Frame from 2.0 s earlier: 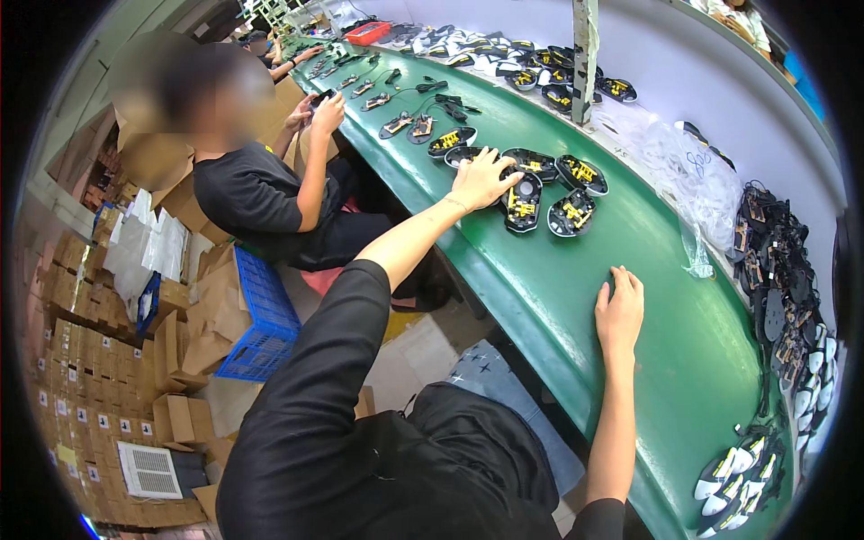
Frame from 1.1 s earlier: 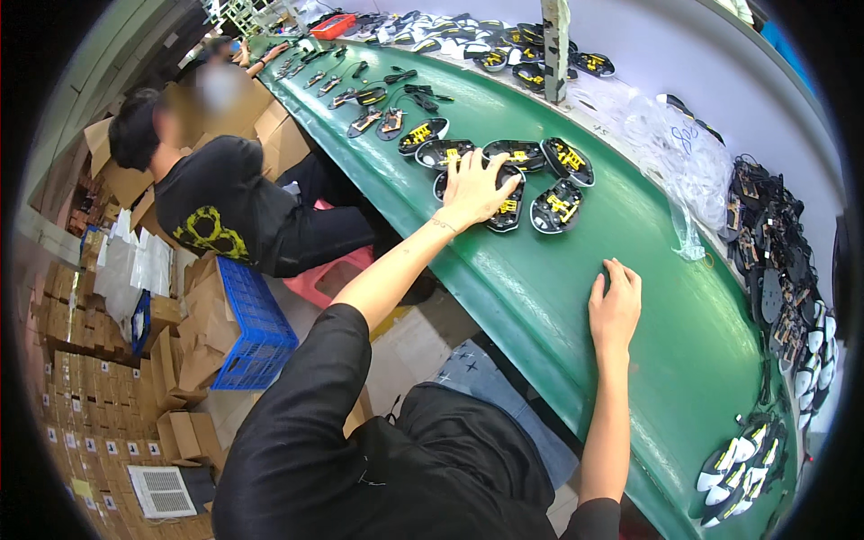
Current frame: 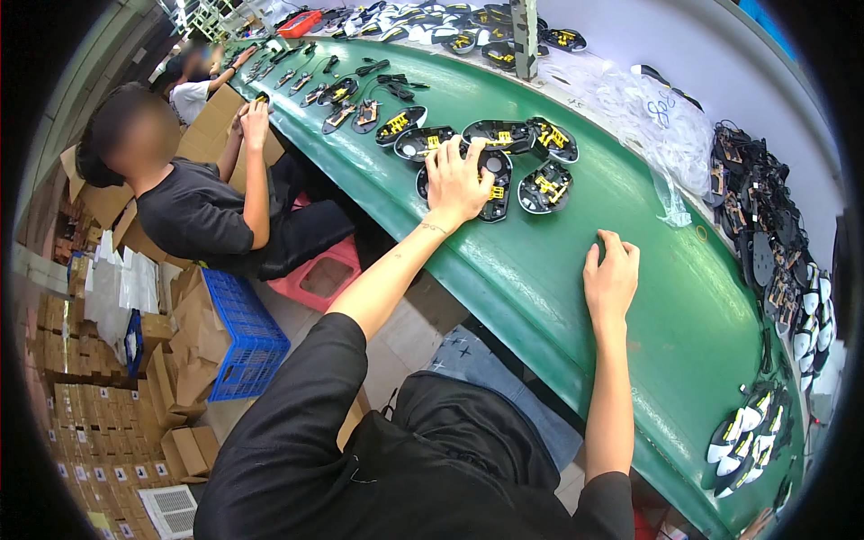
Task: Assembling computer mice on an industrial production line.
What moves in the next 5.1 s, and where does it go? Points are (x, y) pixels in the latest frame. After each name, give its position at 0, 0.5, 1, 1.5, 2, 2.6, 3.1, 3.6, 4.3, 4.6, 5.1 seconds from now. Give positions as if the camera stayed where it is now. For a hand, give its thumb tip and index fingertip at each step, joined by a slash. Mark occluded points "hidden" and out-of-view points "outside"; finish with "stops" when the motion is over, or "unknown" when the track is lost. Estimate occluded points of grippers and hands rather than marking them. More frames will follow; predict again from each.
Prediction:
bunch of black and yellow mouse shells: (505, 169) (510, 173) (515, 180) (527, 183) (541, 205) (625, 61) (609, 72) stops
left hand: (484, 169)/(482, 139) (512, 171)/(495, 148) (519, 174)/(502, 157) (533, 181)/(514, 167) (552, 199)/(534, 187) (622, 37)/(610, 33) (635, 66)/(621, 61) (411, 382)/(407, 393) (407, 373)/(400, 383) (426, 346)/(420, 353) (375, 146)/(364, 158)
right hand: (600, 248)/(605, 234) (605, 248)/(611, 234) (566, 210)/(583, 189) (540, 184)/(565, 157) (563, 204)/(579, 204) (631, 35)/(643, 41) (666, 91)/(670, 82) (561, 516)/(563, 514) (555, 511)/(553, 509) (568, 485)/(566, 482) (622, 450)/(623, 445)

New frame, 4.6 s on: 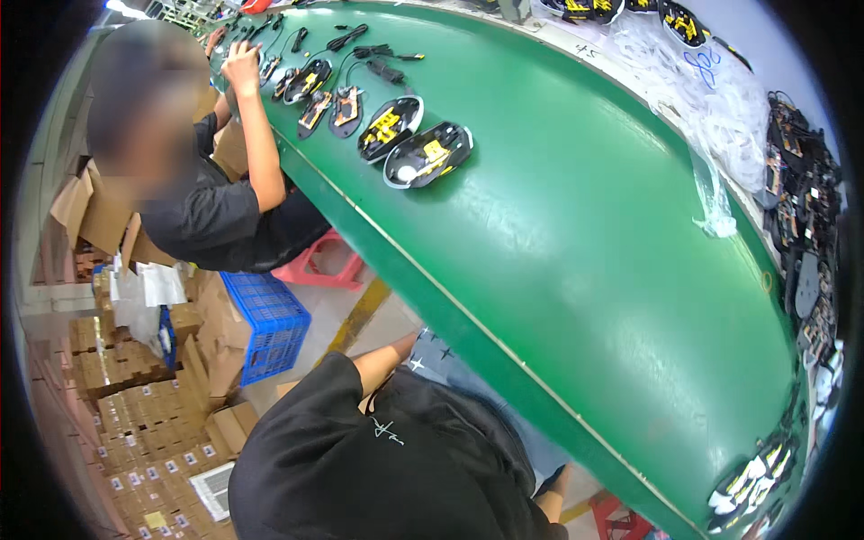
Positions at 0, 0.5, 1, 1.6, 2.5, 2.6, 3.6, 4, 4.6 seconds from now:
white mouse top shell with black and yellow inside: (428, 155) (428, 155) (446, 150) (622, 279) (634, 295) stops
wired mouse base with circuit board: (346, 111) (346, 111) (362, 95) (513, 264) (461, 260) (463, 260) (454, 261) (497, 280) (521, 321)
left hand: (432, 322)/(429, 326) (335, 133)/(329, 146) (397, 68)/(391, 71) (522, 237)/(536, 191) (500, 255)/(480, 202) (496, 250)/(478, 199) (476, 259)/(480, 224) (475, 255)/(500, 226) (518, 309)/(526, 255)
right hand: (573, 462)/(572, 457) (611, 465)/(613, 460) (466, 179)/(461, 143) (611, 282)/(640, 266) (568, 296)/(602, 277) (598, 295)/(650, 275) (655, 94)/(664, 98) (534, 277)/(532, 262) (731, 475)/(749, 472)

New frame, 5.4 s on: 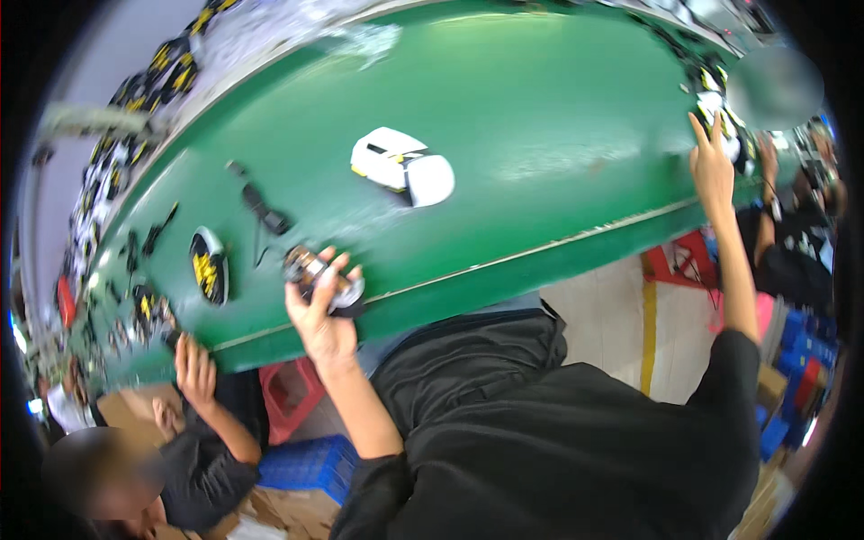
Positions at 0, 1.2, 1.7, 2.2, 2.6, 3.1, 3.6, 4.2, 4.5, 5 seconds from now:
white mouse top shell with black and yellow inside: (402, 167) (402, 167) (402, 167) (402, 167) (427, 152) (335, 263) (338, 273) (363, 270) (355, 274) (528, 151)
white mouse top shell with black and yellow inside: hidden (174, 347) (174, 347) (174, 347) (174, 347) (174, 347) (174, 347) (174, 347) (174, 347) (197, 318)
wired mouse base with circuit board: (324, 281) (312, 271) (322, 251) (328, 281) (329, 279) (330, 275) (341, 277) (370, 263) (362, 268) (532, 152)
clear curved plastic strip: hidden (365, 289) (356, 281) (356, 321) (354, 319) hidden hidden hidden hidden hidden
left hand: (330, 273)/(304, 249) (292, 272)/(283, 240) (345, 289)/(297, 256) (320, 279)/(287, 242) (314, 273)/(296, 240) (290, 275)/(292, 235) (292, 297)/(295, 232) (300, 301)/(320, 257) (281, 307)/(310, 266) (222, 308)/(182, 298)
right hand: (700, 149)/(695, 113) (366, 273)/(366, 255) (360, 263)/(360, 251) (360, 298)/(367, 292) (400, 185)/(389, 136) (322, 300)/(293, 260) (351, 308)/(345, 232) (381, 311)/(361, 255) (374, 317)/(353, 255) (579, 120)/(588, 117)

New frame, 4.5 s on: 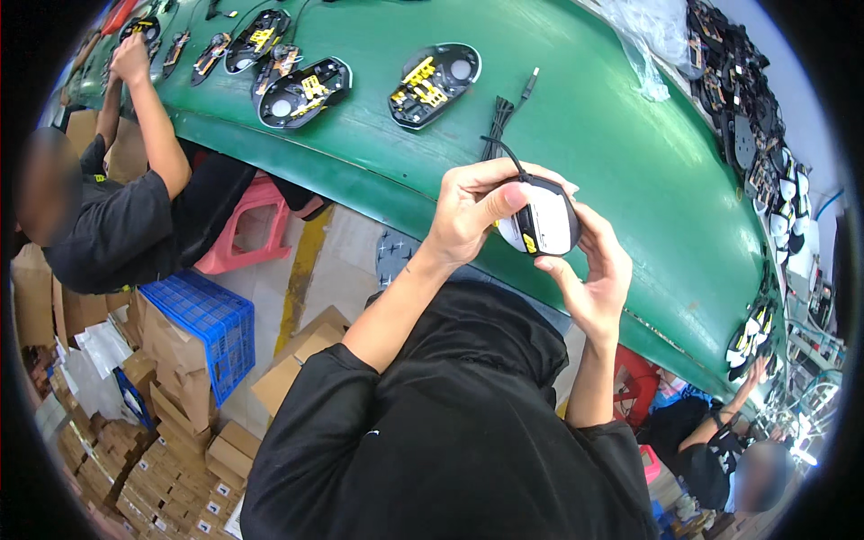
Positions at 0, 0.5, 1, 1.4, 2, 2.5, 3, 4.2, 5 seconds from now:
white mouse top shell with black and yellow inside: (537, 216) (691, 272) stops
white mouse top shell with black and yellow inside: (435, 85) (435, 85) (450, 94) (488, 78) (333, 25) (240, 55) (243, 42) stops
white mouse top shell with black and yellow inside: (305, 93) (333, 91) (396, 102) (405, 101) (404, 103) (435, 98) (460, 95) (490, 78) (490, 78)
wired mouse base with circuit board: (543, 216) (692, 273) stops
wired mouse base with circuit board: (275, 67) (275, 67) (275, 67) (311, 70) (287, 97) (287, 97) (344, 76) (397, 78) (389, 111)
left hand: (531, 191)/(559, 186) (354, 110)/(330, 58) (430, 115)/(383, 75) (346, 79)/(304, 76) (448, 122)/(443, 94) (475, 124)/(463, 92) (376, 84)/(332, 76) (443, 84)/(400, 55) (415, 105)/(405, 87)
right hand: (535, 262)/(567, 207) (692, 261)/(692, 261) (474, 96)/(512, 57) (466, 109)/(484, 53) (361, 38)/outside (232, 62)/(209, 39) (479, 127)/(474, 71) (430, 140)/(428, 115) outside

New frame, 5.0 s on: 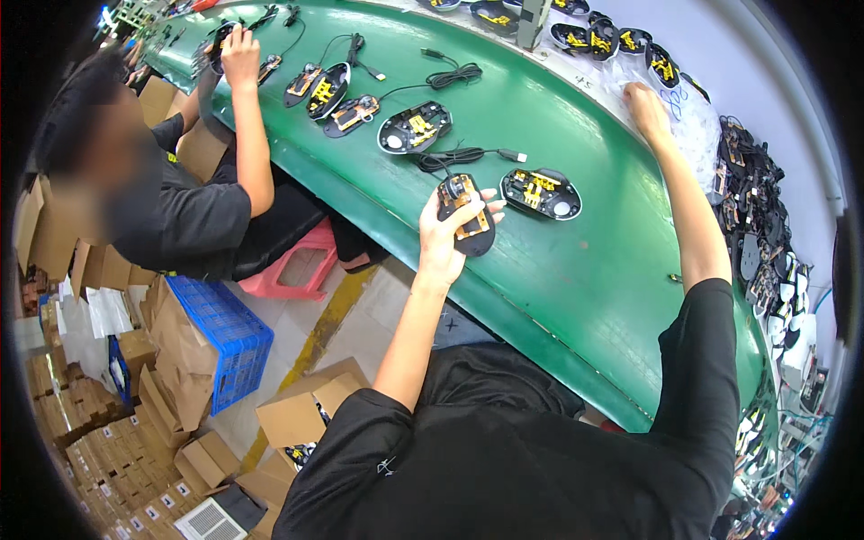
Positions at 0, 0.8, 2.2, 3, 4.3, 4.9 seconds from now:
white mouse top shell with black and yellow inside: (541, 193) (541, 193) (541, 193) (541, 193) (510, 264) (507, 250)
wired mouse base with circuit board: (466, 213) (472, 226) (498, 259) (484, 265) (504, 277) (505, 265)
clear curved plastic strip: hidden (586, 171) (509, 286) (494, 292) hidden hidden
left hand: (478, 202)/(471, 182) (488, 216)/(479, 194) (508, 255)/(465, 188) (517, 264)/(502, 222) (470, 228)/(507, 216) (487, 240)/(504, 200)
right hand: (633, 96)/(628, 85) (613, 174)/(610, 153) (527, 274)/(544, 236) (512, 276)/(512, 274) (501, 267)/(516, 218) (517, 279)/(528, 244)

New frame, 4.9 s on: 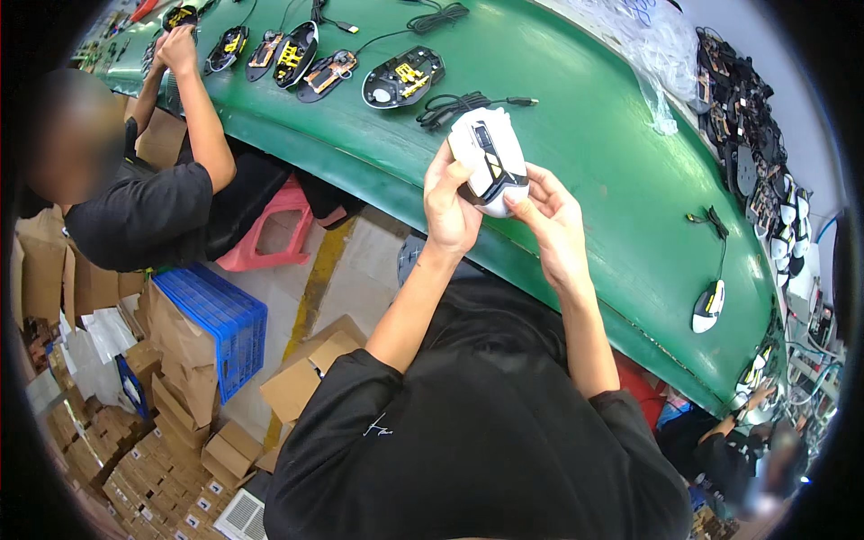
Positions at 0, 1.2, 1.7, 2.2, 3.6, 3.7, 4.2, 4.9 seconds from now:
white mouse top shell with black and yellow inside: (487, 159) (494, 158) (498, 194) (518, 170) (686, 246) (690, 260) stops
wired mouse base with circuit board: (485, 165) (495, 163) (504, 194) (524, 173) (686, 248) (690, 262) stops
wired mouse base with circuit board: (327, 76) (327, 76) (327, 76) (327, 76) (360, 75) (357, 85) (404, 149) (443, 179)
left hand: (466, 157)/(480, 120) (522, 188)/(490, 123) (482, 186)/(493, 155) (498, 164)/(490, 135) (375, 85)/(363, 54) (379, 89)/(365, 52) (426, 131)/(420, 109) (466, 166)/(455, 134)
right hand: (505, 196)/(512, 164) (499, 187)/(506, 154) (491, 234)/(529, 180) (493, 210)/(536, 154) (664, 218)/(680, 210) (488, 151)/(489, 109) (466, 156)/(468, 119) (492, 177)/(493, 163)

